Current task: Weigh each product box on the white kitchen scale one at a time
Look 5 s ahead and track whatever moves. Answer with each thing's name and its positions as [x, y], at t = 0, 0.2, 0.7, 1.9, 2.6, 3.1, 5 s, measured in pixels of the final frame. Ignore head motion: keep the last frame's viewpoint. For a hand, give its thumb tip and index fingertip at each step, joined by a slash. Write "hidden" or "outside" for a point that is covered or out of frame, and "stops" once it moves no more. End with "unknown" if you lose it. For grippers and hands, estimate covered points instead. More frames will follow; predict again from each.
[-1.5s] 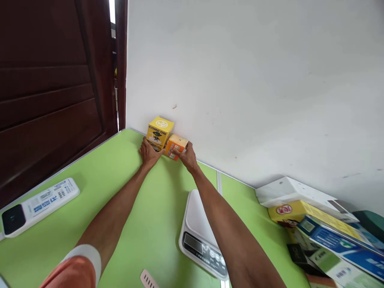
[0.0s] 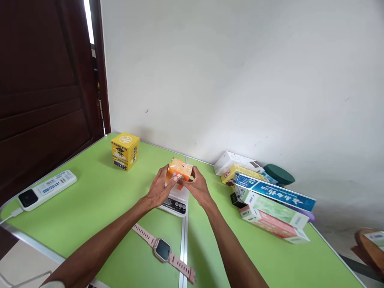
orange soap pack: [179, 171] [180, 172] [177, 175] [177, 175] [177, 175] [194, 176] hidden
left hand: [176, 176]/[171, 164] [176, 177]/[173, 166] [152, 168]/[153, 166] [155, 171]/[156, 175] [168, 167]/[163, 158] [192, 170]/[186, 162] unknown
right hand: [175, 177]/[183, 170] [176, 179]/[184, 171] [204, 188]/[199, 184] [198, 194]/[198, 190] [188, 182]/[194, 175] [187, 181]/[198, 170] [130, 164]/[144, 153]

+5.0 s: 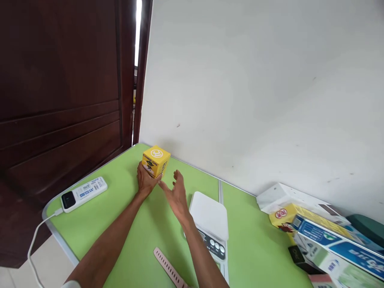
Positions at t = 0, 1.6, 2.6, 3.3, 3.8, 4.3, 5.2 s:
yellow cube box: hidden [219, 199] [219, 199] [242, 205] outside outside outside
right hand: [159, 181]/[173, 171] [246, 232]/[235, 219] [255, 236]/[238, 222] [262, 243]/[260, 220] outside outside outside

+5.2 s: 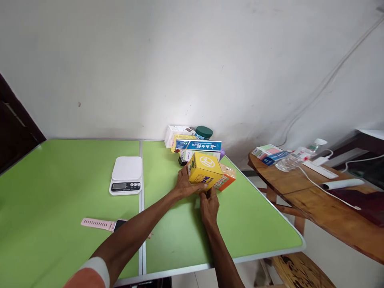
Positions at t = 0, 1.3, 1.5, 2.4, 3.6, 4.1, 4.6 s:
yellow cube box: [205, 169] [126, 155] [126, 155] [126, 155] [119, 148] [76, 138] [81, 130]
left hand: [208, 189]/[190, 165] [113, 159]/[111, 153] [98, 160]/[105, 160] [103, 162]/[110, 166] [130, 158]/[110, 151] [87, 143]/[67, 140] [92, 138]/[73, 133]
right hand: [201, 190]/[202, 184] [148, 172]/[149, 161] [150, 175]/[149, 167] [149, 176]/[145, 171] [135, 176]/[140, 159] [154, 169]/[159, 160] [155, 171]/[158, 163]

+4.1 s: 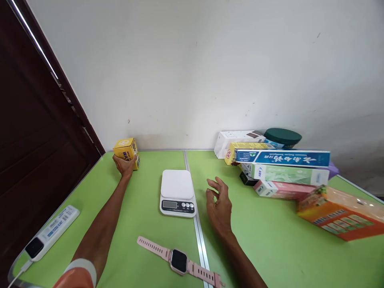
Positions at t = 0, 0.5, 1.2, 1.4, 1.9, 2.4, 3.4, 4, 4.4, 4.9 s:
yellow cube box: [127, 152] [130, 144] stops
orange soap pack: [341, 214] [341, 214] [345, 210] [348, 209] [247, 196] [176, 176] [177, 176] [177, 176] [177, 176] [177, 172]
left hand: [135, 156]/[120, 154] [138, 150]/[124, 146] unknown
right hand: [209, 189]/[213, 177] [210, 191]/[211, 180] [306, 196]/outside [305, 197]/[367, 215] [228, 198]/[257, 203] [164, 180]/[182, 178] [212, 185]/[215, 179] [188, 193]/[187, 178] [192, 192]/[191, 177] [190, 193]/[192, 177]

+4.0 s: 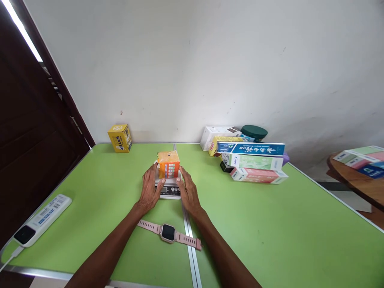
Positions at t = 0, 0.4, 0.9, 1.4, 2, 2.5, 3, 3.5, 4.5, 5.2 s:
orange soap pack: [169, 165] [169, 165] [168, 161] [143, 143] [138, 138] stops
blue toothpaste box: [250, 148] [250, 148] [250, 148] [250, 148] [250, 148] [250, 148] [250, 146] [250, 140] [167, 166] [167, 166]
left hand: [163, 179]/[158, 163] [164, 175]/[151, 160] [178, 164]/[153, 151] [150, 144]/[136, 135] [145, 140]/[130, 132] [146, 140]/[130, 130] [226, 138]/[210, 130] unknown
right hand: [178, 178]/[177, 166] [182, 177]/[180, 165] [179, 178]/[181, 165] [186, 177]/[189, 168] [189, 177]/[190, 171] [257, 175]/[266, 173] [282, 135]/[287, 143] [279, 131]/[279, 138] [201, 169]/[192, 169] [202, 170]/[194, 172]

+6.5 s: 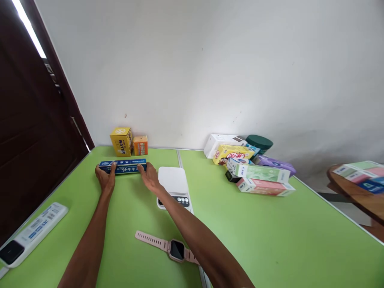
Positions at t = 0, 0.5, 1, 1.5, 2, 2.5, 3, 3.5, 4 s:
blue toothpaste box: [122, 166] [125, 158] stops
light green toothpaste box: [261, 173] [261, 173] [261, 173] [262, 169] [259, 171] [197, 168] [174, 178] stops
left hand: [115, 162]/[100, 162] [123, 160]/[105, 157] [126, 157]/[106, 151] [245, 159]/[224, 147] unknown
right hand: [138, 163]/[140, 166] [142, 164]/[149, 156] [277, 183]/[276, 178] [293, 167]/[283, 173] [289, 174]/[281, 182] [223, 174]/[214, 170] [196, 179]/[190, 177] [196, 174]/[188, 179] [204, 176]/[194, 182]

